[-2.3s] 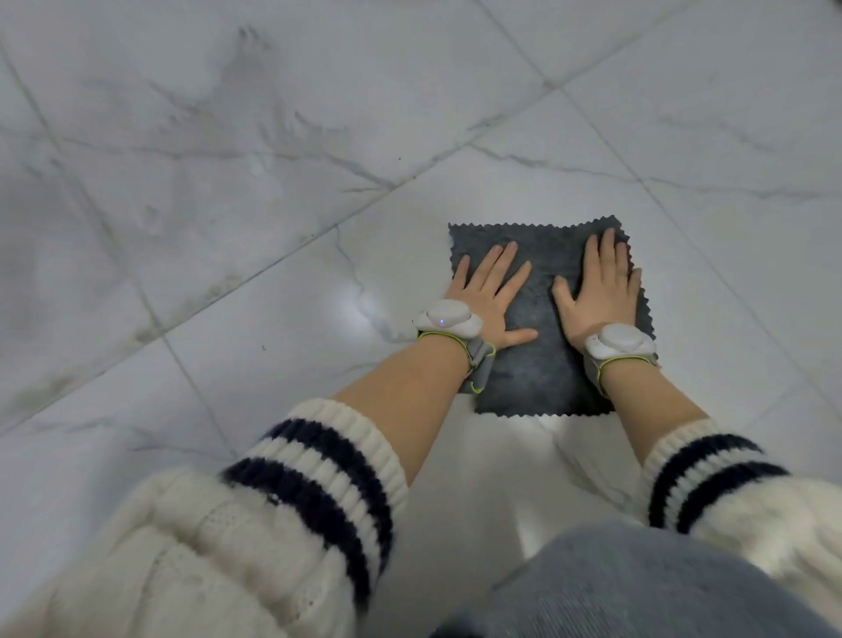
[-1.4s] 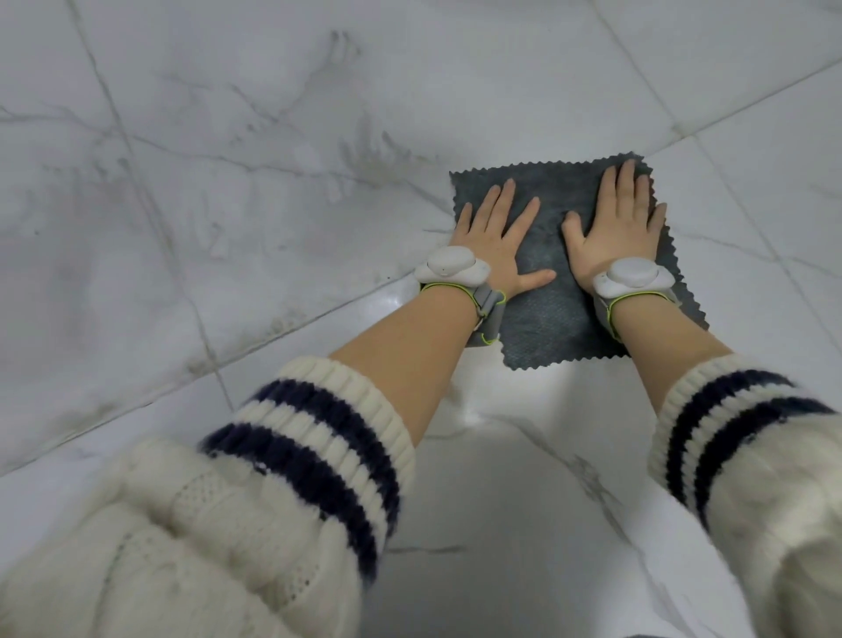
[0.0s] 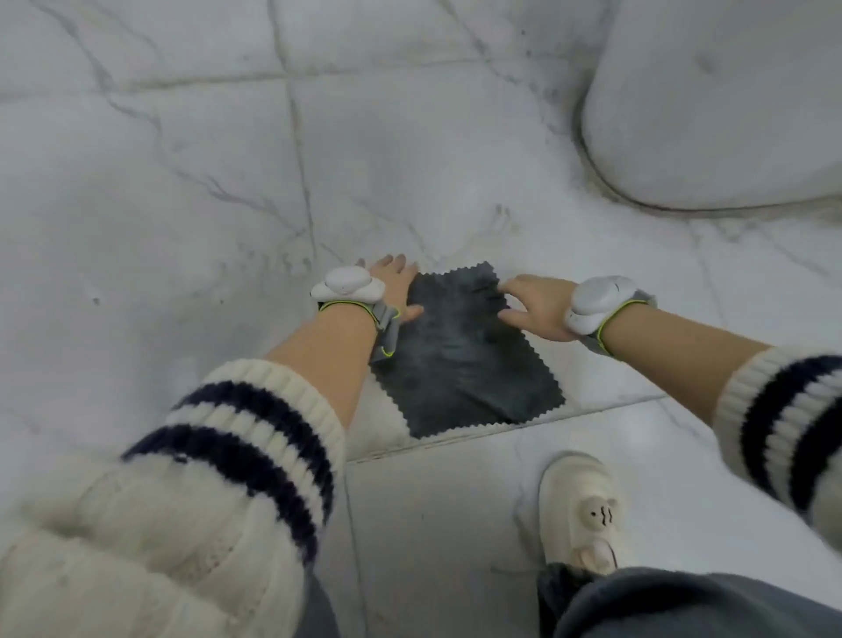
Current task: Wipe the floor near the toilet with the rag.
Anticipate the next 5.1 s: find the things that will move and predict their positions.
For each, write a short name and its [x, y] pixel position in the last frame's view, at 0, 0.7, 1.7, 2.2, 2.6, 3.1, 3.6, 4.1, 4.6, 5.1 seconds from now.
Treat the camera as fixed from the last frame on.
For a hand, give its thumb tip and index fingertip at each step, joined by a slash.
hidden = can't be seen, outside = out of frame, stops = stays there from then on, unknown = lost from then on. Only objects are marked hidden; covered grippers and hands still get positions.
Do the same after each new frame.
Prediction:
dark gray rag: [460, 351] [450, 327] [465, 285] [461, 226] [393, 203] [378, 208] [380, 251] [394, 324] [393, 321] [388, 273]
left hand: [422, 305]/[414, 265] [432, 326]/[416, 267] [454, 275]/[428, 226] [447, 214]/[422, 166] [377, 192]/[344, 149] [369, 210]/[330, 175] [375, 259]/[335, 221] [390, 334]/[346, 296] [389, 322]/[345, 283] [376, 262]/[337, 221]
right hand: [499, 310]/[501, 286] [447, 285]/[451, 244] [462, 237]/[477, 202] [454, 184]/[467, 150] [380, 162]/[389, 126] [364, 178]/[369, 140] [376, 231]/[378, 193] [392, 307]/[390, 267] [393, 309]/[389, 266] [380, 242]/[379, 202]

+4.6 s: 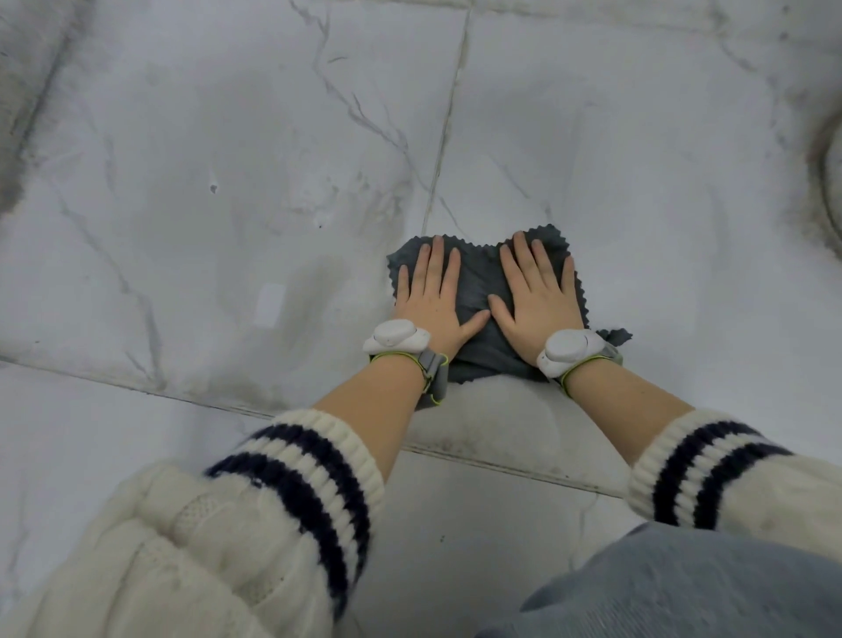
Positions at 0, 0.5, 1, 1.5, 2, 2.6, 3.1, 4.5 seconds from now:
dark gray rag: [487, 309] [501, 254] [507, 246] [491, 285] [473, 353] [513, 382] [586, 357] [538, 180]
left hand: [482, 309]/[450, 249] [493, 237]/[465, 179] [500, 244]/[482, 192] [486, 315]/[471, 260] [470, 388]/[451, 331] [515, 415]/[494, 347] [580, 380]/[578, 311] [516, 162]/[497, 113]
right hand: [493, 295]/[506, 247] [505, 216]/[521, 171] [511, 235]/[519, 188] [497, 285]/[508, 235] [478, 355]/[489, 303] [524, 387]/[533, 335] [593, 352]/[616, 301] [528, 149]/[553, 107]

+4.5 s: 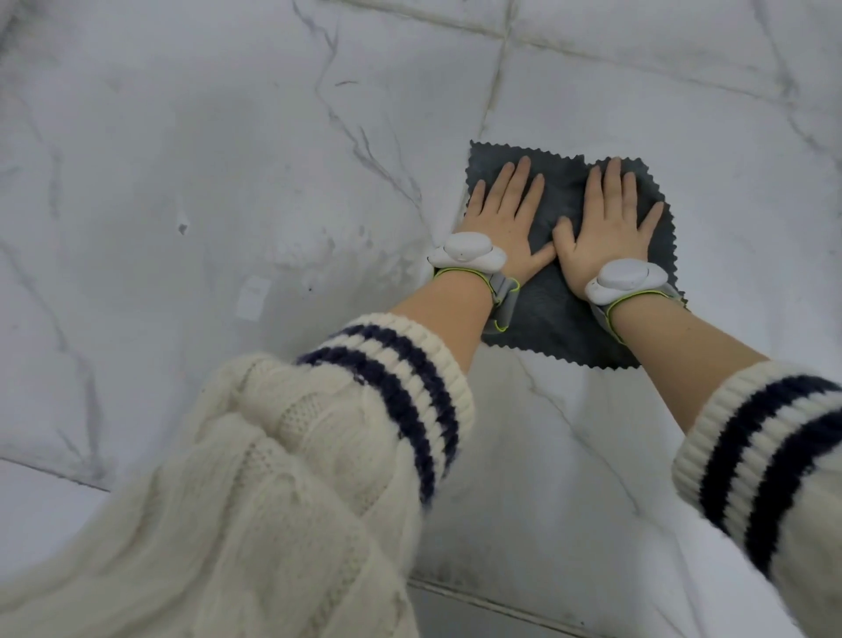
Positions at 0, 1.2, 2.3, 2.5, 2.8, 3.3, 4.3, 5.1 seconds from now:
dark gray rag: [571, 255] [624, 201] [692, 355] [645, 391] [550, 433] [513, 463] [535, 382] [520, 505]
left hand: [550, 234]/[532, 173] [614, 184]/[598, 122] [676, 354]/[667, 288] [625, 388]/[618, 320] [534, 434]/[516, 363] [497, 463]/[476, 393] [536, 353]/[518, 286] [518, 510]/[485, 436]
right hand: [564, 220]/[597, 172] [627, 164]/[652, 116] [697, 344]/[727, 298] [645, 378]/[674, 329] [542, 418]/[569, 360] [515, 434]/[537, 375] [549, 332]/[574, 279] [535, 493]/[556, 430]

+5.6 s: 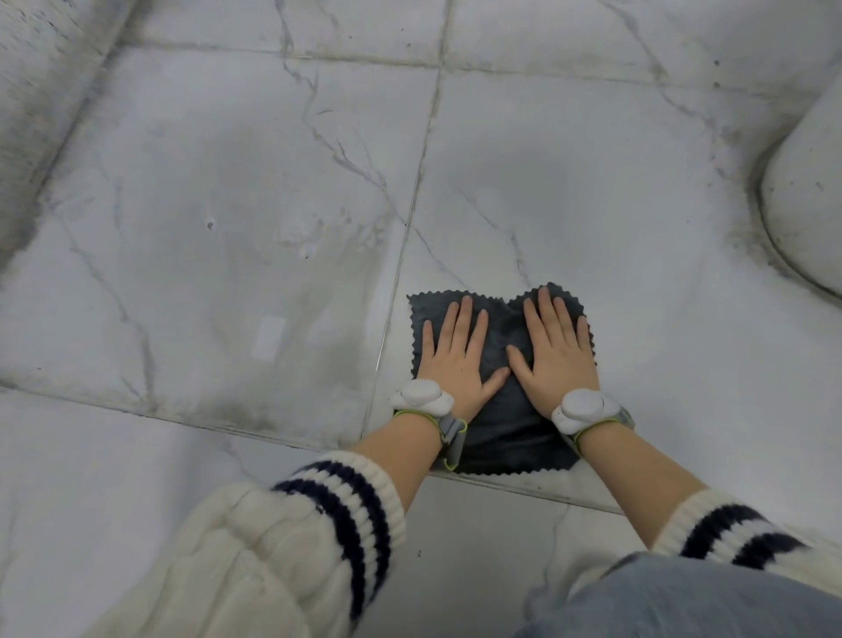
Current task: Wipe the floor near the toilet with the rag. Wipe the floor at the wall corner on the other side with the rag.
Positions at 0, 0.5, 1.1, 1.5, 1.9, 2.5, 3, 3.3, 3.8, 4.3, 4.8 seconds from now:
dark gray rag: [503, 381] [513, 317] [395, 243] [319, 229] [298, 214] [303, 215] [317, 219] [321, 220] [305, 199] [241, 169] [148, 206]
left hand: [502, 367]/[478, 311] [506, 294]/[483, 242] [379, 222]/[344, 183] [305, 209]/[267, 177] [250, 207]/[230, 194] [211, 198]/[206, 190] [281, 214]/[250, 183] [284, 215]/[247, 183] [273, 182]/[240, 156] [202, 153]/[167, 134] [108, 205]/[68, 191]
right hand: [511, 346]/[530, 300] [514, 273]/[533, 232] [383, 206]/[388, 164] [304, 191]/[310, 151] [268, 164]/[277, 135] [294, 161]/[299, 142] [296, 188]/[293, 150] [291, 189]/[292, 151] [280, 174]/[280, 137] [212, 146]/[205, 111] [109, 195]/[95, 157]

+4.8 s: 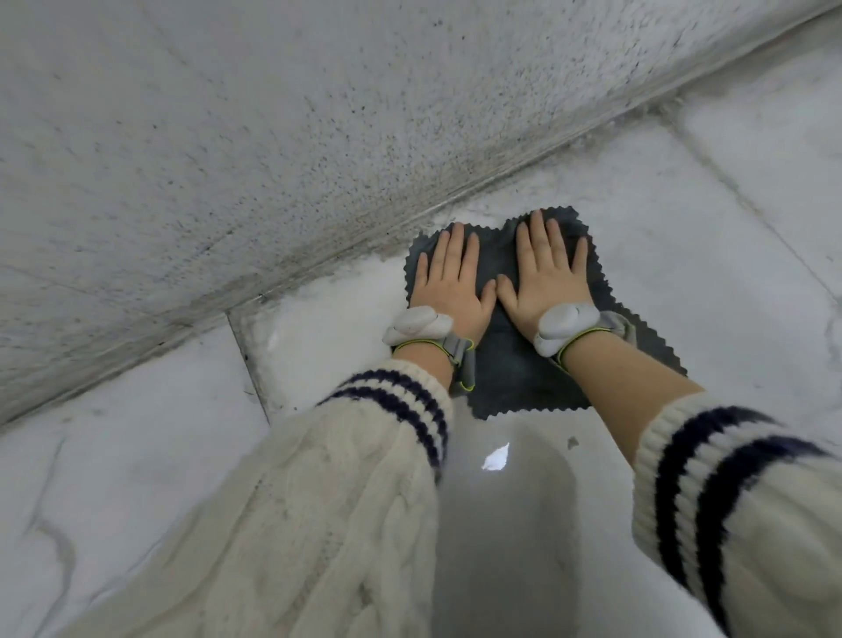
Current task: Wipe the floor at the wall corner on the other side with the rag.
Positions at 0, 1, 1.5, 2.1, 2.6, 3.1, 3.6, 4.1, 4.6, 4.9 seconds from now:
dark gray rag: [520, 316] [409, 350] [408, 407] [423, 490] [430, 479] [451, 411] [465, 409] [503, 502] [449, 543] [407, 520]
left hand: [487, 281]/[469, 232] [388, 342]/[366, 293] [390, 410]/[366, 358] [406, 495]/[377, 437] [408, 463]/[379, 405] [433, 387]/[410, 335] [453, 389]/[426, 335] [490, 495]/[476, 426] [428, 531]/[417, 460] [384, 494]/[369, 430]
right hand: [499, 275]/[525, 223] [401, 336]/[428, 282] [404, 401]/[423, 343] [418, 484]/[439, 420] [421, 453]/[438, 391] [445, 375]/[456, 319] [470, 383]/[490, 330] [511, 491]/[545, 439] [447, 530]/[479, 474] [401, 495]/[430, 439]

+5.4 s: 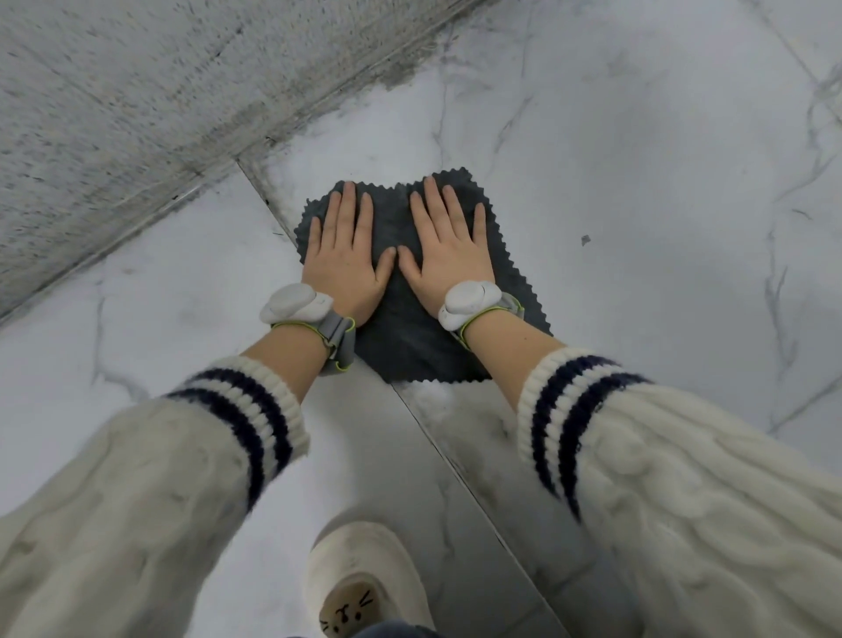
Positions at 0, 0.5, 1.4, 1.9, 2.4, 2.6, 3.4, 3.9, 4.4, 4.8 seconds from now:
dark gray rag: [408, 279] [403, 259] [444, 322] [481, 389] [503, 399] [504, 397] [592, 371] [597, 331] [564, 371] [522, 431]
left hand: [388, 246]/[361, 194] [384, 225]/[354, 175] [430, 309]/[403, 255] [466, 389]/[446, 335] [502, 394]/[492, 340] [497, 392]/[483, 337] [597, 346]/[605, 294] [604, 305]/[609, 252] [554, 377]/[558, 325] [510, 437]/[521, 383]
right hand: [405, 245]/[419, 192] [402, 225]/[415, 173] [450, 315]/[466, 264] [486, 389]/[506, 339] [517, 372]/[544, 330] [513, 369]/[538, 326] [631, 321]/[668, 284] [623, 293]/[654, 249] [575, 365]/[603, 320] [528, 434]/[561, 393]

